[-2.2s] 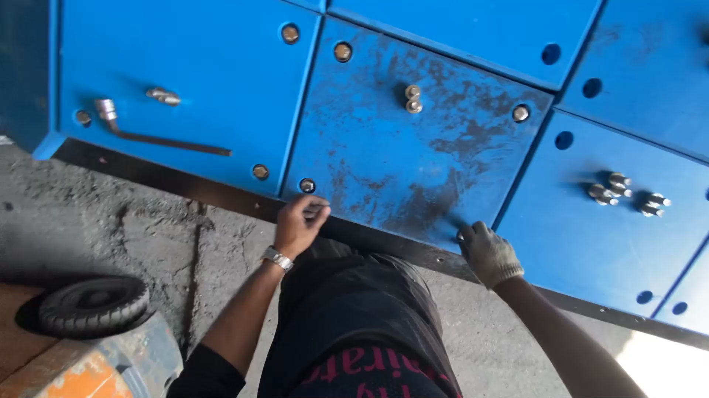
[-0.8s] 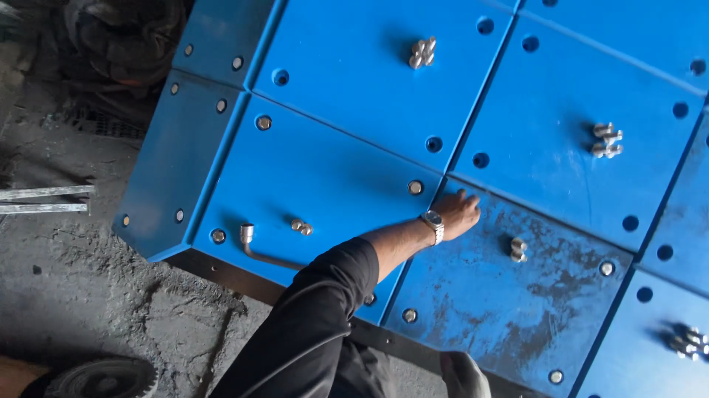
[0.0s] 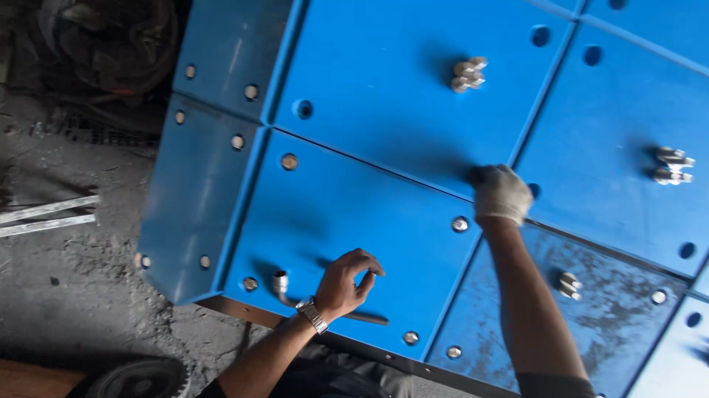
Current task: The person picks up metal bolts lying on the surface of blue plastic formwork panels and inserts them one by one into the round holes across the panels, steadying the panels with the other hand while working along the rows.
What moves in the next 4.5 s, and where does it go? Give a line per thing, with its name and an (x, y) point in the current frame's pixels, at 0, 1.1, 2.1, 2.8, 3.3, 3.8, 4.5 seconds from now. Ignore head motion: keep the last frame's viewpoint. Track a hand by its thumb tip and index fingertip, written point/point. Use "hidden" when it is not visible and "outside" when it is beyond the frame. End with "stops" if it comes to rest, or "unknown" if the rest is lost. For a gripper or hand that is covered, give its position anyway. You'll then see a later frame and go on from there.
left hand: (374, 271)/(378, 272) (304, 145)/(300, 131) (301, 142)/(297, 126) (300, 144)/(297, 132) (310, 146)/(303, 133) (315, 148)/(306, 136) (317, 151)/(307, 134)
right hand: (475, 176)/(479, 176) (468, 207)/(482, 194) (464, 200)/(480, 185) (460, 193)/(479, 176) (475, 196)/(495, 180) (498, 207)/(517, 196) (486, 205)/(498, 193)

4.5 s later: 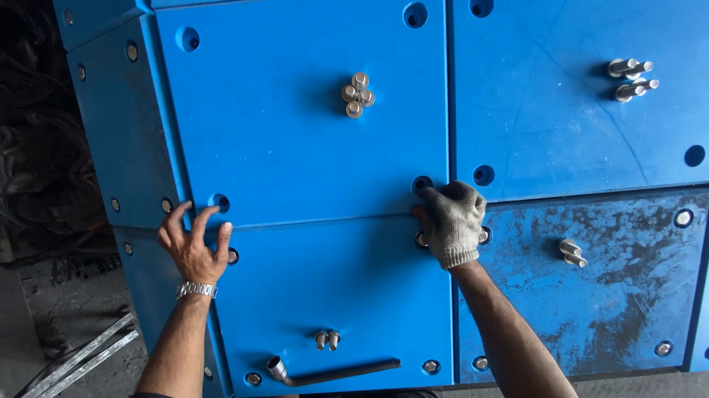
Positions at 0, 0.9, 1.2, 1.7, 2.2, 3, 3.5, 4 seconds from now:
steel bolt with washer: (366, 98) (366, 98) (369, 102) (429, 179) hidden hidden hidden (422, 191)
left hand: (230, 225)/(215, 211) (232, 220)/(217, 208) (234, 222)/(220, 210) (228, 218)/(214, 205) (226, 218)/(210, 204) (226, 222)/(208, 208) (226, 225)/(199, 208) (232, 221)/(205, 206)
right hand: (415, 210)/(422, 192) (410, 187)/(415, 173) (362, 107)/(368, 92) (415, 192)/(418, 174) (400, 195)/(405, 185) (388, 192)/(416, 192) (390, 195)/(420, 190) (393, 200)/(420, 190)

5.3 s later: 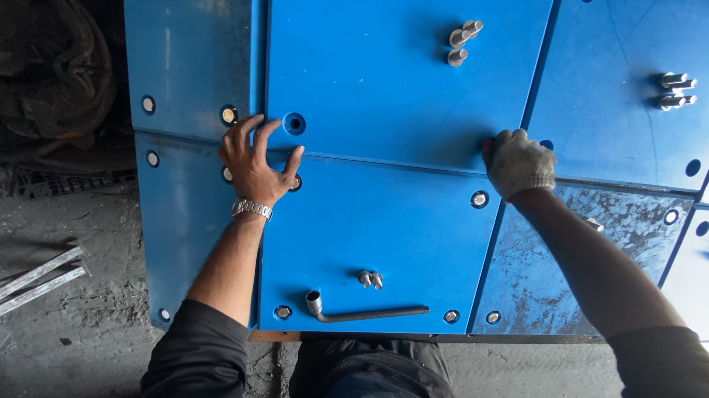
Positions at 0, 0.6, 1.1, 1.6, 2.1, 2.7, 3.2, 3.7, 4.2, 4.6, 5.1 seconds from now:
steel bolt with washer: (472, 28) (472, 28) (472, 28) (472, 28) (472, 28) (472, 28) (472, 28) (472, 28) outside outside outside
left hand: (301, 147)/(277, 124) (301, 147)/(277, 123) (297, 146)/(275, 123) (293, 146)/(281, 130) (288, 145)/(277, 131) (286, 156)/(274, 136) stops
right hand: (484, 141)/(508, 148) (484, 148)/(505, 150) (481, 144)/(503, 141) (479, 137)/(496, 146) (473, 131)/(491, 136) outside outside (480, 34)/(471, 7) outside outside outside

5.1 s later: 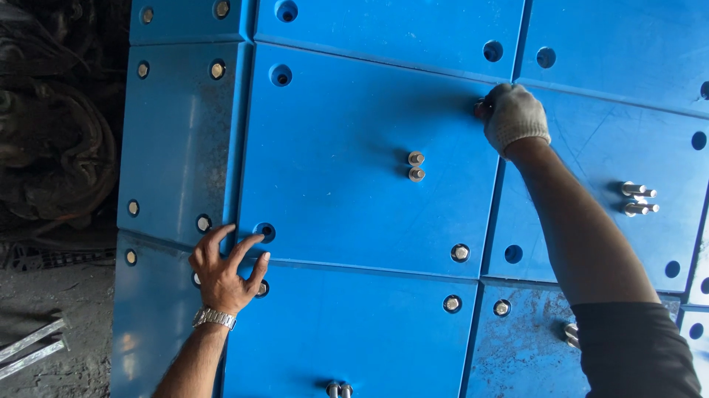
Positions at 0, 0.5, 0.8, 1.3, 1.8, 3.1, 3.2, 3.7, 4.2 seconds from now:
steel bolt with washer: (415, 159) (415, 159) (415, 159) (415, 159) (415, 159) (265, 65) (267, 67) stops
left hand: (267, 255)/(257, 237) (265, 253)/(257, 237) (263, 253)/(255, 237) (263, 251)/(256, 235) (399, 166)/(408, 147) (256, 72)/(263, 69) (257, 69)/(261, 71) (264, 71)/(265, 55) (262, 74)/(271, 62)
right hand: (479, 107)/(490, 102) (471, 99)/(496, 104) (473, 99)/(495, 113) (474, 94)/(496, 118) (466, 128)/(475, 141) (415, 223)/(448, 199) stops

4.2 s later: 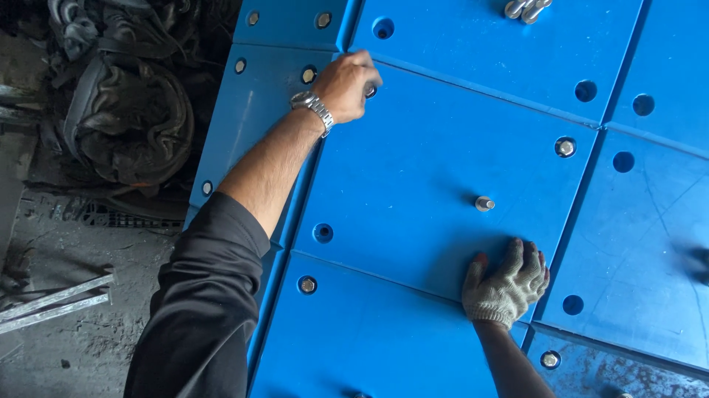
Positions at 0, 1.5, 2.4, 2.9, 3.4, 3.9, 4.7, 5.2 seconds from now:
steel bolt with washer: (369, 90) (367, 87) (384, 87) stops
steel bolt with washer: (484, 203) (484, 203) (416, 203) (331, 220) (347, 215) stops
left hand: (364, 93)/(374, 83) (362, 92)/(371, 85) (425, 210)/(426, 201) (328, 223)/(332, 208) (346, 222)/(347, 211) stops
right hand: (480, 256)/(518, 239) (480, 256)/(518, 238) (476, 250)/(517, 234) (500, 250)/(536, 232) stops

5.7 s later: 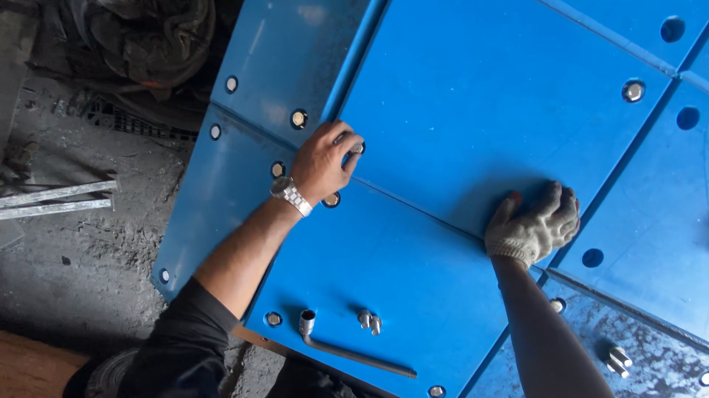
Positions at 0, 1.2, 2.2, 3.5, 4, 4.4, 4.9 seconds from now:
steel bolt with washer: hidden hidden hidden (520, 235) (526, 252) stops
steel bolt with washer: outside outside outside outside outside (527, 16) (527, 16)
left hand: (355, 151)/(360, 145) (359, 153)/(361, 146) (355, 153)/(360, 136) outside (414, 17)/(424, 21) (401, 213)/(402, 209) (414, 337)/(413, 329)
right hand: (514, 193)/(559, 179) (517, 193)/(558, 181) (517, 193)/(563, 179) (525, 239)/(537, 237) (615, 142)/(632, 120) (614, 113)/(633, 98) (488, 344)/(487, 361)

